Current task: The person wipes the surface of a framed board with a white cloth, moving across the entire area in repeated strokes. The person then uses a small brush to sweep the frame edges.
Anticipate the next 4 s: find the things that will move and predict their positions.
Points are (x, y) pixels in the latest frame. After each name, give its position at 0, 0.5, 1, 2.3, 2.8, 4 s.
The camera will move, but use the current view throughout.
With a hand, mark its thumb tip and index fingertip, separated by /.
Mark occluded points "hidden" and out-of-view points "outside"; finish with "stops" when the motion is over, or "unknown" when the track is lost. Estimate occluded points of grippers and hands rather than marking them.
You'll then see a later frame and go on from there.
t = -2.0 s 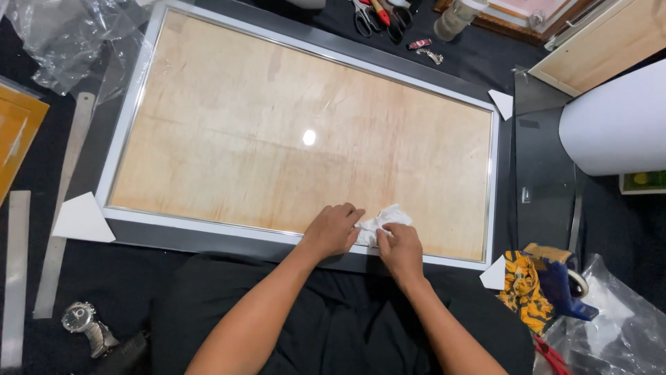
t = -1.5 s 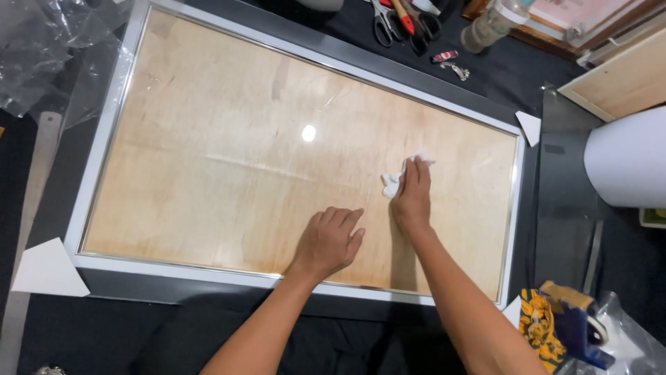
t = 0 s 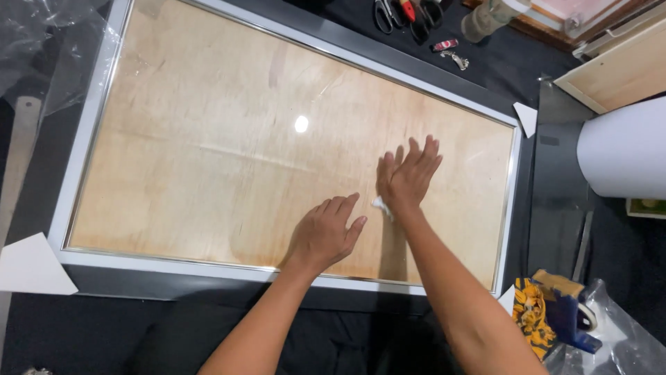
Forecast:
crumpled white cloth: (385, 204) (407, 141) (374, 259) (373, 237) (374, 158) (347, 245)
left hand: (363, 219)/(358, 199) (367, 213)/(364, 196) (358, 227)/(355, 205) (355, 232)/(352, 207) (324, 212)/(316, 189) (311, 203)/(298, 173)
right hand: (388, 155)/(412, 140) (416, 129)/(429, 136) (351, 294)/(367, 264) (347, 275)/(364, 240) (344, 187)/(369, 158) (328, 286)/(339, 245)

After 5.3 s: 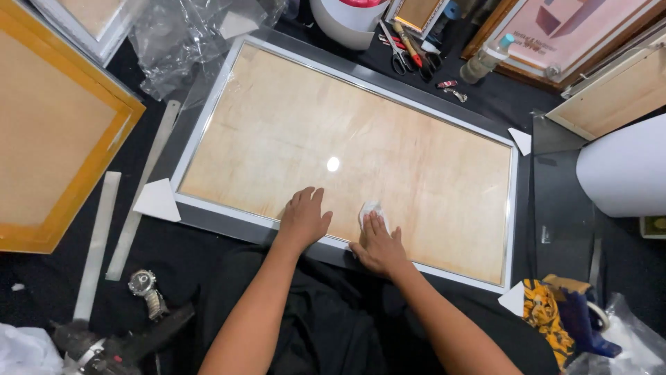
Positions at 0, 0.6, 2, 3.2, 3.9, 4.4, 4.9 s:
crumpled white cloth: (371, 216) (372, 162) (358, 145) (333, 186) (335, 112) (302, 214) (324, 86)
left hand: (331, 214)/(321, 192) (321, 166)/(306, 146) (322, 171)/(308, 154) (316, 168)/(305, 155) (311, 153)/(297, 140) (305, 159)/(291, 146) (296, 143)/(280, 134)
right hand: (349, 243)/(364, 217) (353, 183)/(367, 165) (336, 164)/(353, 148) (322, 223)/(325, 196) (312, 137)/(329, 117) (288, 258)/(291, 224) (309, 115)/(317, 95)

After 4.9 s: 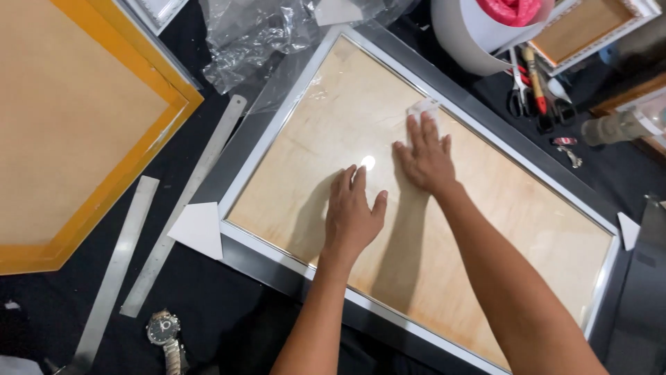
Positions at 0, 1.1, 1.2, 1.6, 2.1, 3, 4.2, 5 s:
crumpled white cloth: (425, 109) (379, 160) (397, 124) (400, 114) (381, 116) (349, 120) (344, 54) (368, 284)
left hand: (386, 192)/(363, 169) (367, 197)/(344, 173) (366, 190)/(345, 168) (378, 180)/(358, 159) (367, 187)/(347, 164) (361, 167)/(339, 151) (343, 162)/(324, 146) (407, 224)/(388, 189)
right hand: (396, 142)/(409, 116) (364, 202)/(368, 166) (373, 155)/(387, 127) (361, 140)/(387, 115) (316, 300)/(306, 262) (331, 158)/(340, 124) (319, 86)/(335, 62) (361, 331)/(357, 295)

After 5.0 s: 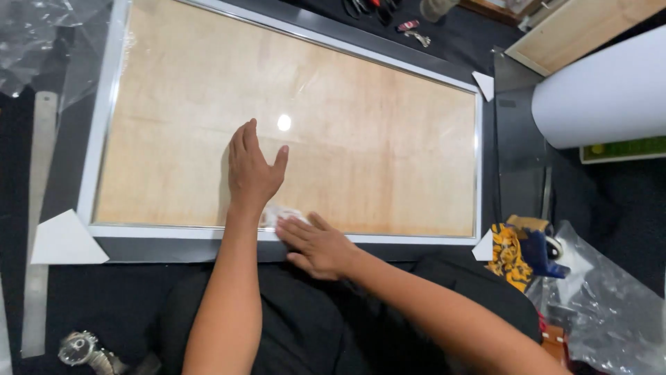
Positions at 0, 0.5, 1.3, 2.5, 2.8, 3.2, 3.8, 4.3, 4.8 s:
crumpled white cloth: (281, 217) (450, 222) (138, 213) (476, 200) (478, 144) (483, 91) (387, 53) outside (118, 45)
left hand: (285, 147)/(254, 122) (293, 148)/(253, 115) (155, 112)/(99, 106) (291, 151)/(243, 119) (292, 153)/(245, 122) (293, 153)/(247, 120) (280, 137)/(231, 111) (181, 122)/(138, 117) (156, 124)/(117, 124)
right hand: (289, 258)/(276, 231) (431, 233)/(433, 231) (210, 255)/(192, 232) (459, 231)/(469, 209) (462, 170)/(472, 152) (466, 100)/(475, 95) (360, 61)/(376, 61) (147, 24)/(167, 7) (144, 96)/(125, 64)

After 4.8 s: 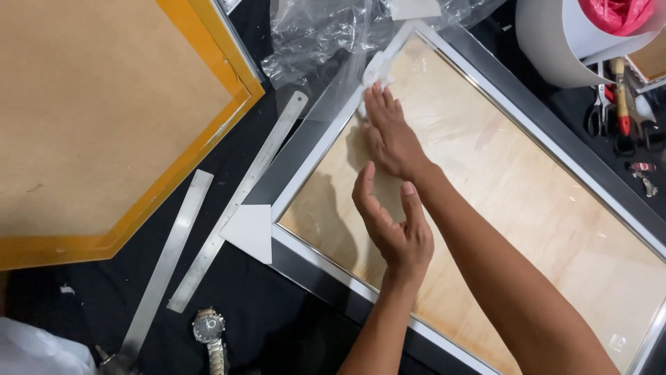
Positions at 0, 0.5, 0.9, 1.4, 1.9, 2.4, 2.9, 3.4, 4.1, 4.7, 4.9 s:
crumpled white cloth: (376, 75) (277, 206) (394, 272) (520, 343) outside outside outside outside (505, 372) (546, 355) (518, 351)
left hand: (408, 187)/(370, 166) (374, 180)/(330, 158) (403, 171)/(378, 151) (481, 231)/(457, 212) outside/(514, 359) outside/(507, 372) outside outside/(495, 359) outside/(496, 348) (476, 315)/(460, 280) (371, 264)/(345, 223)
right hand: (366, 126)/(366, 90) (352, 193)/(339, 159) (322, 222)/(324, 189) (490, 371)/(503, 344) outside outside outside/(510, 363) outside outside/(502, 371) (555, 362)/(549, 354) (514, 367)/(514, 349)

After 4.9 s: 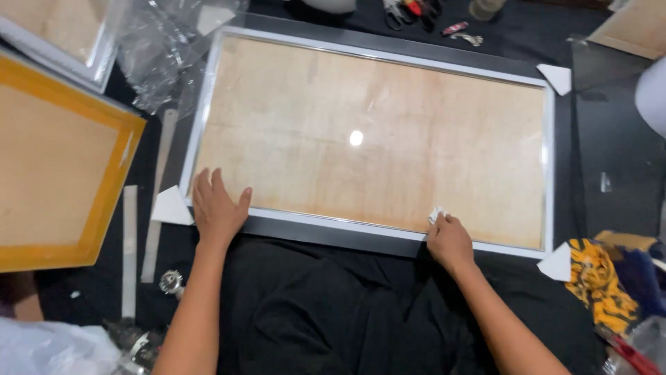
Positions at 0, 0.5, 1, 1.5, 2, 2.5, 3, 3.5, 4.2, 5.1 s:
crumpled white cloth: (437, 215) (269, 200) (228, 190) (442, 226) (444, 227) (370, 206) (293, 185) (514, 205) hidden (445, 151)
left hand: (248, 189)/(217, 171) (206, 214)/(175, 202) (203, 212)/(180, 200) (233, 163)/(194, 151) (311, 160)/(299, 138) (217, 138)/(208, 134) (259, 141)/(260, 141) (310, 139)/(307, 143) (208, 133)/(203, 135) (305, 141)/(284, 133)
right hand: (434, 227)/(439, 216) (258, 228)/(264, 206) (236, 226)/(224, 199) (435, 249)/(430, 224) (447, 230)/(449, 229) (248, 192)/(250, 186) (300, 188)/(301, 186) (520, 208)/(523, 208) (217, 158)/(222, 158) (448, 152)/(450, 152)

